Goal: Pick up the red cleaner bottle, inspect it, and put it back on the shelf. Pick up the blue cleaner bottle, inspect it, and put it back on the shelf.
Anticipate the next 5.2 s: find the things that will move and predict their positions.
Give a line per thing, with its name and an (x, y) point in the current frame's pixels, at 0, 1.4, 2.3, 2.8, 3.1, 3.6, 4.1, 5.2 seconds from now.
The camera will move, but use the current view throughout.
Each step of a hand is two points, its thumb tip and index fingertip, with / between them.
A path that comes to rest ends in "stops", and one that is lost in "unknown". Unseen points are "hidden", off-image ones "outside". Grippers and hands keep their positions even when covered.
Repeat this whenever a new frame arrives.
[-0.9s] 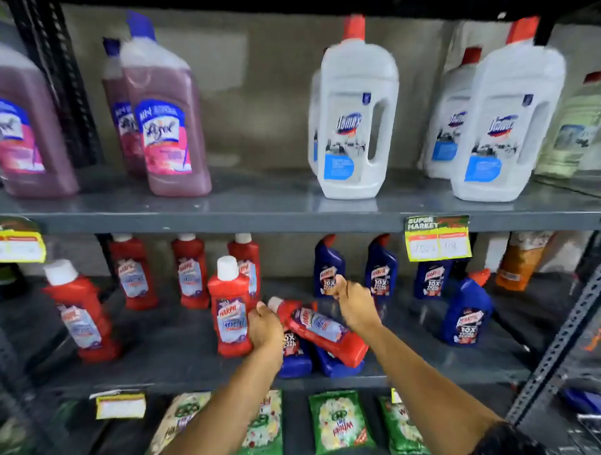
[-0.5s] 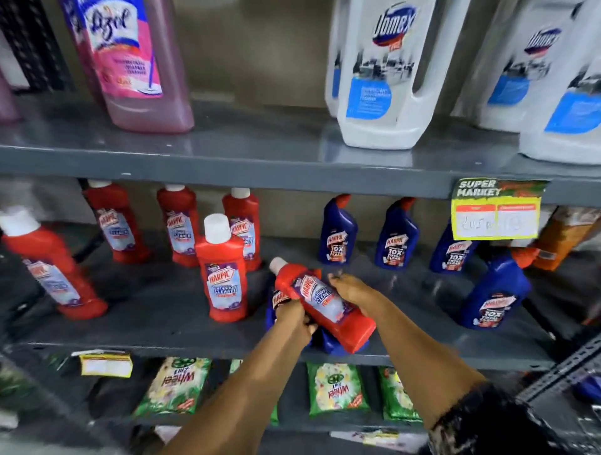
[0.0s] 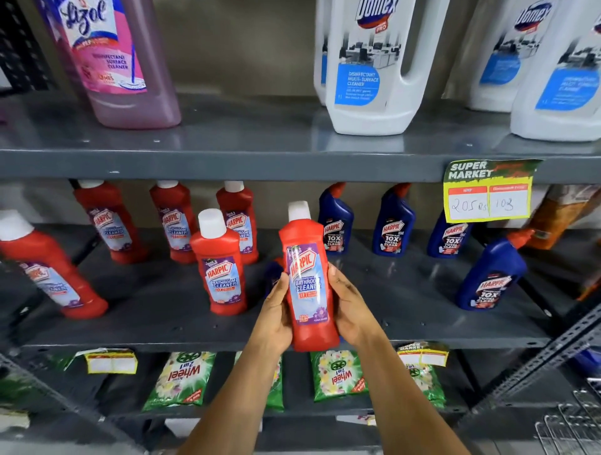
red Harpic bottle with white cap: (308, 281) (144, 266) stops
blue Harpic bottle with orange cap: (330, 311) (330, 311) (330, 311) (341, 301) (339, 270) (346, 267) (424, 276) (424, 284)
blue Harpic bottle with orange cap: (275, 278) (275, 278) (275, 278) (275, 278) (275, 278) (275, 278) (275, 278) (292, 294)
left hand: (291, 276)/(306, 278) (124, 271)/(136, 256) (295, 292)/(307, 293) (323, 287)/(338, 287) (320, 266)/(330, 271) (326, 269)/(338, 266) (405, 279)/(411, 269) (281, 294)/(283, 289)
right hand: (327, 271)/(312, 268) (163, 268)/(166, 255) (335, 280)/(325, 276) (359, 295)/(354, 295) (360, 280)/(351, 275) (365, 284)/(356, 272) (443, 290)/(439, 271) (308, 296)/(305, 298)

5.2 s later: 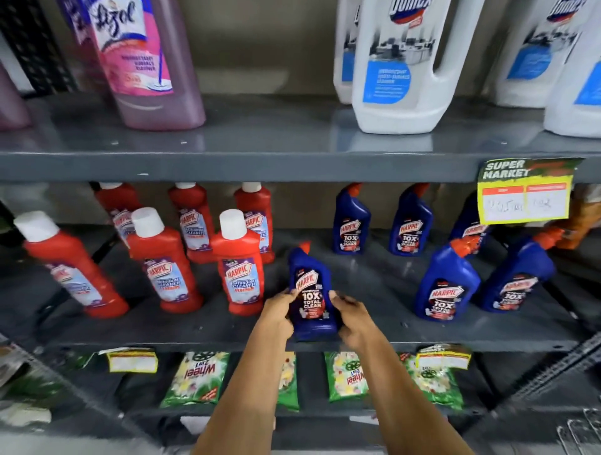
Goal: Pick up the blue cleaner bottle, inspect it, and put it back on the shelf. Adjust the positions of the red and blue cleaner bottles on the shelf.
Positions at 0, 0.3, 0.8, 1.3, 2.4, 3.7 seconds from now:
blue Harpic bottle with orange cap: (311, 295) (318, 278) (365, 269) (374, 278) stops
left hand: (300, 294)/(301, 289) (303, 288)/(306, 272) (348, 279)/(347, 260) (327, 306)/(335, 288) (207, 302)/(165, 305) (402, 304)/(342, 292)
right hand: (327, 296)/(323, 299) (337, 293)/(331, 280) (379, 280)/(380, 267) (395, 315)/(396, 297) (225, 303)/(271, 291) (409, 303)/(472, 294)

